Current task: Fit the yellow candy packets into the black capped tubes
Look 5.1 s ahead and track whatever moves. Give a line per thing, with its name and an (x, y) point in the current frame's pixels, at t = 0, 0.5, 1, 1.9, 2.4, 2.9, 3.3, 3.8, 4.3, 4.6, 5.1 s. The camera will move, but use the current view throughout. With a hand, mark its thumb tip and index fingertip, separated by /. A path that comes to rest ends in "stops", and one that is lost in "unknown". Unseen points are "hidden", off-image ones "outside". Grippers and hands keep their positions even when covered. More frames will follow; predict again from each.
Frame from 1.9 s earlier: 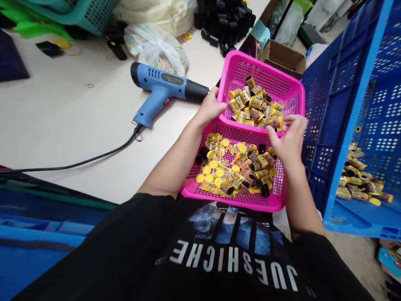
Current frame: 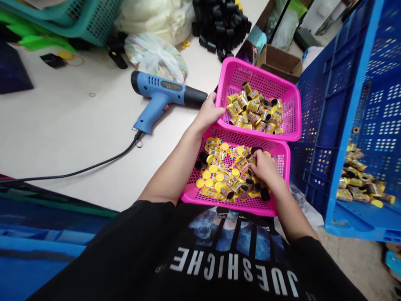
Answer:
yellow-wrapped black tube: hidden hidden hidden hidden (267, 180) (282, 143) hidden hidden hidden hidden hidden
right hand: (251, 162)/(254, 157) (272, 146)/(273, 149) (280, 145)/(285, 135) (264, 183)/(260, 177) (270, 181)/(268, 177) (278, 155)/(281, 148) (247, 191)/(242, 179) (252, 172)/(250, 175) (242, 180)/(246, 181) (242, 188)/(242, 181) (240, 182)/(238, 172)

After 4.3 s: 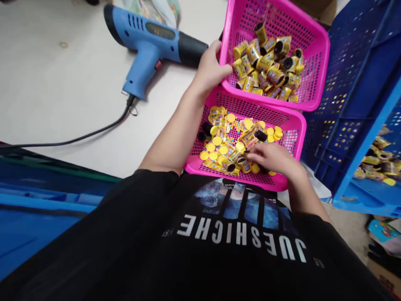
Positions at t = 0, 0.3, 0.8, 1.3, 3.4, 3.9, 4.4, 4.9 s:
pink basket with yellow caps and black tubes: (246, 142) (246, 142) (246, 142) (246, 142) hidden hidden (247, 121) (263, 117)
yellow-wrapped black tube: hidden (245, 161) (247, 154) (253, 122) hidden hidden hidden hidden
right hand: (248, 154)/(252, 155) (248, 163)/(248, 155) (246, 157)/(244, 146) (249, 138)/(246, 129) unknown

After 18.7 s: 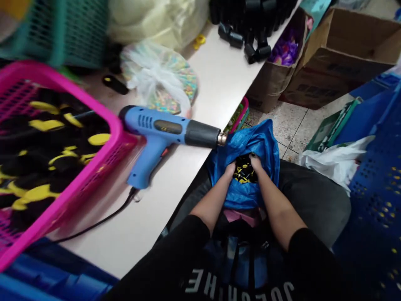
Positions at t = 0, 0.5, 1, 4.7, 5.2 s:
handful of black tubes with yellow caps: hidden (238, 165) (251, 172) hidden hidden

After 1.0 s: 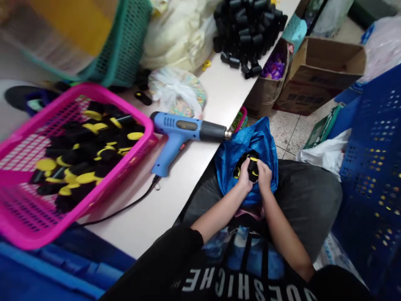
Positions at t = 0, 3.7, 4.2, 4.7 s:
right hand: (260, 161)/(255, 160) (250, 159)/(253, 158) (244, 163)/(246, 163) (249, 162)/(250, 161)

